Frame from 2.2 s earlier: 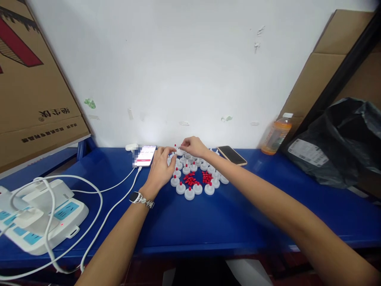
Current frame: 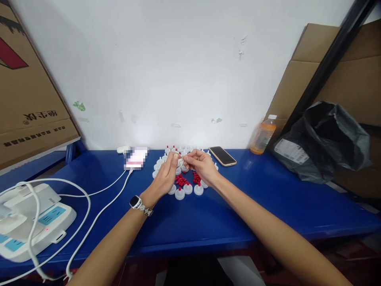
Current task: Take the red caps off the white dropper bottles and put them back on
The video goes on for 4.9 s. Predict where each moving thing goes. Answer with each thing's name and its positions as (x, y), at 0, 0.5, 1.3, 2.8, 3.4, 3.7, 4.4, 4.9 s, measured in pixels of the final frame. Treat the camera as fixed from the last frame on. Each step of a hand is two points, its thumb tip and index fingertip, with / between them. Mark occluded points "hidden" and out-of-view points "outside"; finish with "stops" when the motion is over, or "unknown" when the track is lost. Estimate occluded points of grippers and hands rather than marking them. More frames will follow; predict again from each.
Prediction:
white dropper bottle top: (179, 161) (177, 161) (168, 152) hidden hidden hidden hidden hidden
small red cap: (183, 160) (180, 159) (167, 147) hidden hidden hidden hidden hidden
white dropper bottle top: hidden hidden hidden (174, 160) (174, 160) (175, 160) (181, 161) (177, 157)
left hand: (177, 156)/(181, 161) (174, 153)/(182, 159) (162, 157)/(161, 163) (177, 160)/(178, 157) (177, 160)/(179, 158) (179, 160)/(180, 158) (179, 158)/(183, 160) (173, 154)/(179, 154)
right hand: (184, 158)/(188, 159) (180, 158)/(187, 162) (173, 153)/(173, 154) (186, 177)/(185, 175) (185, 175)/(187, 176) (186, 160)/(187, 159) (186, 158)/(188, 160) (181, 154)/(187, 158)

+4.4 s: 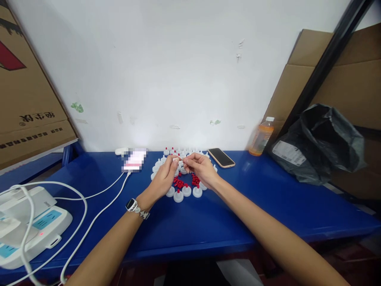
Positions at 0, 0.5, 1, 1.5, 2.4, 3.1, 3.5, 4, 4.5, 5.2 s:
white dropper bottle top: (180, 163) (175, 159) (167, 155) (164, 160) hidden hidden hidden hidden hidden hidden
small red cap: (183, 160) (178, 158) (166, 149) hidden hidden hidden hidden hidden hidden hidden
white dropper bottle top: hidden hidden hidden hidden (173, 164) (176, 163) (176, 162) (174, 158) (163, 156) hidden
small red cap: hidden hidden hidden hidden hidden (182, 160) (180, 160) (176, 156) (163, 151) hidden
left hand: (177, 160)/(181, 162) (172, 156)/(178, 156) (162, 164)/(163, 166) (159, 162)/(160, 164) (177, 166)/(176, 163) (179, 164)/(178, 162) (177, 161)/(179, 161) (170, 156)/(174, 157) (158, 163)/(158, 163) (162, 162)/(162, 159)
right hand: (184, 160)/(186, 162) (179, 156)/(185, 160) (168, 151)/(167, 151) (163, 156)/(165, 156) (180, 175)/(181, 177) (182, 160)/(188, 162) (183, 159)/(186, 161) (177, 156)/(182, 158) (164, 152)/(163, 153) (166, 158)/(167, 158)

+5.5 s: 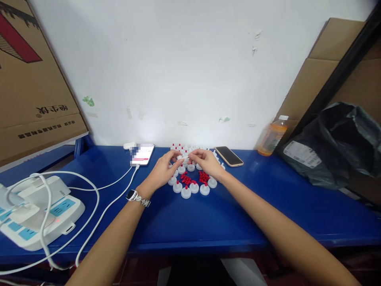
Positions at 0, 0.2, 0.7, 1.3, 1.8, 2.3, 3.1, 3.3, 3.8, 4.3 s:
white dropper bottle top: (181, 159) (179, 157) (179, 158) (185, 159) (188, 158) (185, 146) (173, 155) (173, 154) hidden hidden
small red cap: hidden hidden hidden (189, 157) (191, 155) (189, 144) (173, 147) (173, 148) hidden hidden
white dropper bottle top: hidden hidden hidden hidden hidden hidden hidden hidden (171, 161) (186, 162)
left hand: (183, 159)/(183, 156) (182, 157)/(183, 156) (182, 157)/(183, 157) (183, 154)/(185, 159) (185, 154)/(186, 158) (175, 151)/(175, 154) (174, 163)/(172, 167) (172, 163)/(173, 167) (174, 162)/(173, 163) (189, 166)/(188, 159)
right hand: (189, 156)/(188, 159) (191, 169)/(191, 171) (189, 168)/(189, 169) (191, 156)/(193, 157) (192, 154)/(196, 158) (189, 143)/(192, 144) (175, 154)/(173, 154) (175, 155)/(174, 155) (177, 161)/(178, 162) (198, 167)/(198, 169)

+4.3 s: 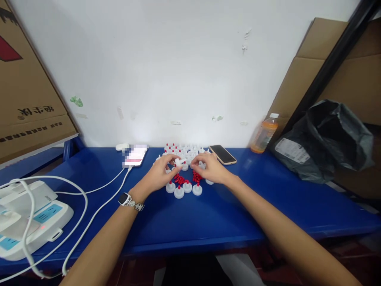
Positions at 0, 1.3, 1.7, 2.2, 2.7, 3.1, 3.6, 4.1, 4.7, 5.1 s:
white dropper bottle top: (179, 162) (178, 158) (180, 157) (169, 153) (168, 160) (163, 166) hidden hidden hidden hidden
small red cap: hidden (185, 155) (184, 153) (172, 146) (168, 155) hidden hidden hidden hidden hidden
white dropper bottle top: hidden hidden hidden hidden hidden (157, 163) (171, 159) (171, 159) (177, 159) (176, 157)
left hand: (182, 166)/(181, 159) (180, 161)/(180, 156) (180, 157)/(181, 152) (174, 158)/(171, 145) (160, 162)/(161, 163) (155, 158)/(159, 158) (175, 159)/(176, 159) (175, 158)/(177, 155) (178, 156)/(180, 157) (177, 153)/(181, 155)
right hand: (191, 167)/(191, 169) (185, 155)/(188, 155) (185, 151)/(189, 156) (172, 147)/(176, 147) (172, 161)/(171, 162) (162, 164)/(164, 165) (183, 166)/(182, 168) (183, 174)/(183, 176) (181, 155)/(186, 159) (179, 151)/(187, 158)

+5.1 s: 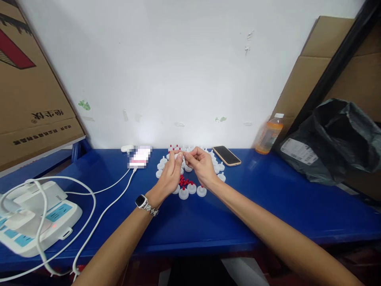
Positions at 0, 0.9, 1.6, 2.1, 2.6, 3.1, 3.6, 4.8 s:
white dropper bottle top: (181, 158) (168, 155) (164, 161) hidden hidden hidden hidden hidden
small red cap: (184, 155) (166, 149) (164, 155) hidden hidden hidden hidden hidden
white dropper bottle top: hidden hidden hidden (177, 159) (177, 161) (179, 160) (184, 159) (162, 157)
small red cap: hidden hidden hidden hidden hidden (191, 155) (189, 156) (163, 152)
left hand: (182, 154)/(185, 155) (158, 161)/(159, 162) (157, 161)/(159, 162) (178, 161)/(178, 155) (180, 162)/(181, 159) (182, 162)/(183, 158) (186, 162)/(187, 158) (158, 162)/(160, 163)
right hand: (184, 152)/(191, 158) (165, 150)/(165, 151) (162, 158)/(164, 157) (185, 156)/(185, 164) (187, 179)/(188, 180) (190, 156)/(189, 153) (190, 155)/(194, 159) (163, 153)/(163, 155)

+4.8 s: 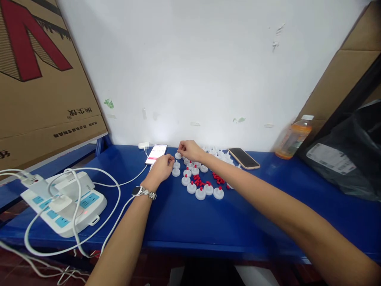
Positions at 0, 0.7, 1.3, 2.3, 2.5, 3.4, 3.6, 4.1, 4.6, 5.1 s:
white dropper bottle top: (178, 155) (180, 162) hidden hidden hidden hidden hidden hidden hidden hidden
white dropper bottle top: (177, 164) (174, 161) (191, 157) (202, 159) (202, 161) (195, 155) (189, 150) (184, 165) hidden hidden
small red cap: hidden hidden hidden (208, 155) (207, 158) (199, 151) (194, 146) (184, 157) hidden hidden
white dropper bottle top: (176, 172) (176, 172) (176, 172) (176, 172) (176, 172) (176, 172) (176, 172) (177, 170) (188, 162) (189, 160)
left hand: (175, 160)/(176, 162) (178, 157)/(178, 156) (194, 155)/(196, 156) (200, 156)/(202, 159) (201, 156)/(202, 159) (192, 148)/(197, 154) (182, 154)/(178, 157) (182, 167)/(179, 168) (194, 160)/(193, 162) (194, 158)/(192, 157)
right hand: (180, 152)/(179, 153) (180, 159)/(183, 160) (203, 179)/(205, 179) (207, 153)/(210, 160) (208, 156)/(212, 160) (201, 151)/(206, 156) (193, 147)/(196, 150) (183, 161)/(183, 162) (201, 177)/(198, 177) (203, 181)/(203, 181)

